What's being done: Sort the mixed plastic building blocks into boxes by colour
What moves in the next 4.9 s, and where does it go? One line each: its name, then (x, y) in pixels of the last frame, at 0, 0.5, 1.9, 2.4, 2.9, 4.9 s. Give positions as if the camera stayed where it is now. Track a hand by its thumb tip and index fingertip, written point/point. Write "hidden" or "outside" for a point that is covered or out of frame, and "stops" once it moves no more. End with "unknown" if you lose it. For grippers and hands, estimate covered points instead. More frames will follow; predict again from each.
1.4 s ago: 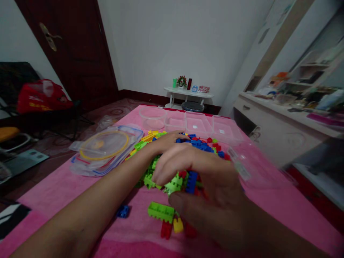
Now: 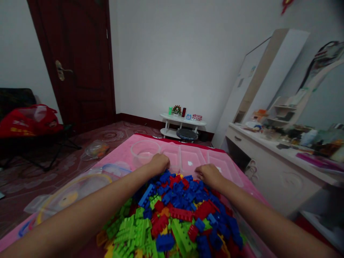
pile of mixed colour building blocks: (172, 219) (172, 219) (176, 225) (175, 223) (174, 222) (172, 216)
left hand: (166, 166)/(167, 167) (169, 159)/(172, 154) (163, 182)/(167, 171) unknown
right hand: (201, 174)/(197, 172) (202, 164)/(201, 161) (204, 189)/(201, 178) unknown

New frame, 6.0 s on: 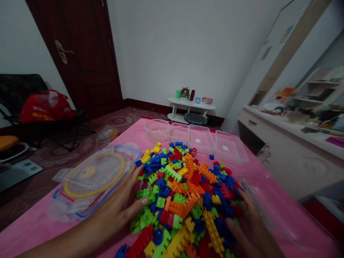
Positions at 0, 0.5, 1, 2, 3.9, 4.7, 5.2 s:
pile of mixed colour building blocks: (183, 197) (180, 197) (183, 198) (181, 191) (179, 190) (174, 187) (178, 191)
left hand: (144, 200)/(143, 169) (177, 172)/(172, 154) outside/(153, 196) outside/(167, 198) (172, 153)/(165, 149) (160, 137)/(161, 133) (167, 135)/(172, 128)
right hand: (228, 222)/(237, 191) (202, 164)/(205, 155) unknown

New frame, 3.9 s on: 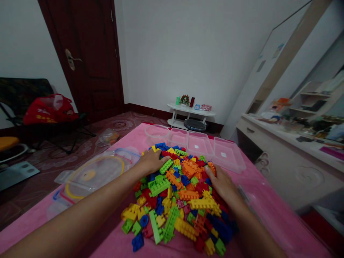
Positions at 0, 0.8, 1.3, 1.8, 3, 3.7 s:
large clear box with label: (263, 208) (263, 208) (263, 208) (263, 208) (263, 208) (272, 219)
left hand: (171, 158)/(164, 153) (160, 142)/(161, 138) (166, 140)/(172, 133) (176, 149)/(180, 148) (175, 151)/(180, 151) (184, 170)/(187, 160)
right hand: (207, 167)/(210, 164) (199, 168)/(198, 164) (199, 159)/(200, 163) (198, 154)/(194, 152) (226, 166)/(221, 166) (261, 213)/(260, 196)

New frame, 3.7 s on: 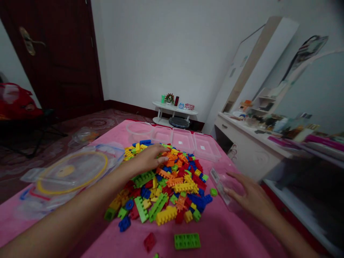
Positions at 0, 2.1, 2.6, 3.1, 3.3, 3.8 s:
large clear box with label: (231, 186) (224, 174) stops
left hand: (167, 158)/(170, 150) (175, 152)/(171, 157) (174, 152)/(171, 158) (174, 152)/(168, 158) (174, 152)/(168, 159) (164, 168)/(165, 163)

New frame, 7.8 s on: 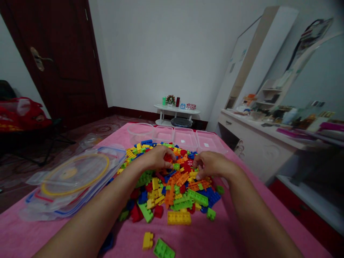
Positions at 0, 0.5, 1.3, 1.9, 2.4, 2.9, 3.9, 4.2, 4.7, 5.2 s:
bunch of orange building blocks: hidden hidden (166, 144) (176, 145) (185, 147) (230, 171) (230, 171) (230, 171) hidden hidden
bunch of orange building blocks: hidden hidden hidden hidden hidden hidden (187, 152) (178, 148) (203, 142) (226, 173)
small yellow building block: (193, 174) (194, 156) hidden hidden hidden hidden hidden hidden hidden hidden
left hand: (172, 168)/(175, 161) (173, 161)/(176, 150) (164, 139)/(167, 144) (171, 138)/(175, 142) (182, 142)/(178, 142) (174, 157)/(178, 150) (175, 153)/(174, 149) (179, 139)/(176, 138) (179, 147)/(178, 147) (179, 166)/(181, 161)
right hand: (199, 179)/(196, 169) (197, 162)/(199, 162) (183, 164)/(177, 160) (187, 145)/(185, 142) (177, 146)/(176, 140) (225, 154)/(227, 150) (182, 142)/(182, 149) (183, 142)/(179, 144) (197, 136)/(199, 135) (217, 155)/(215, 151)

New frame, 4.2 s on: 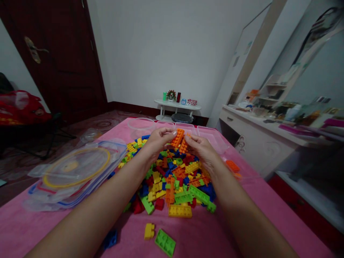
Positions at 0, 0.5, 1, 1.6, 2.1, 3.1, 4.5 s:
bunch of orange building blocks: (181, 141) (205, 136) (227, 167) stops
small yellow building block: hidden hidden hidden (205, 161) (203, 143) (190, 140) (190, 140)
left hand: (181, 133)/(177, 132) (180, 141)/(179, 142) (180, 160)/(182, 156) (184, 168)/(187, 165) (180, 167)/(182, 164) (169, 143)/(173, 139) (157, 145)/(157, 143)
right hand: (185, 136)/(180, 139) (199, 130)/(201, 130) (218, 150)/(216, 146) (205, 166)/(210, 160) (200, 148)/(199, 144) (189, 155)/(188, 153) (201, 125)/(206, 125)

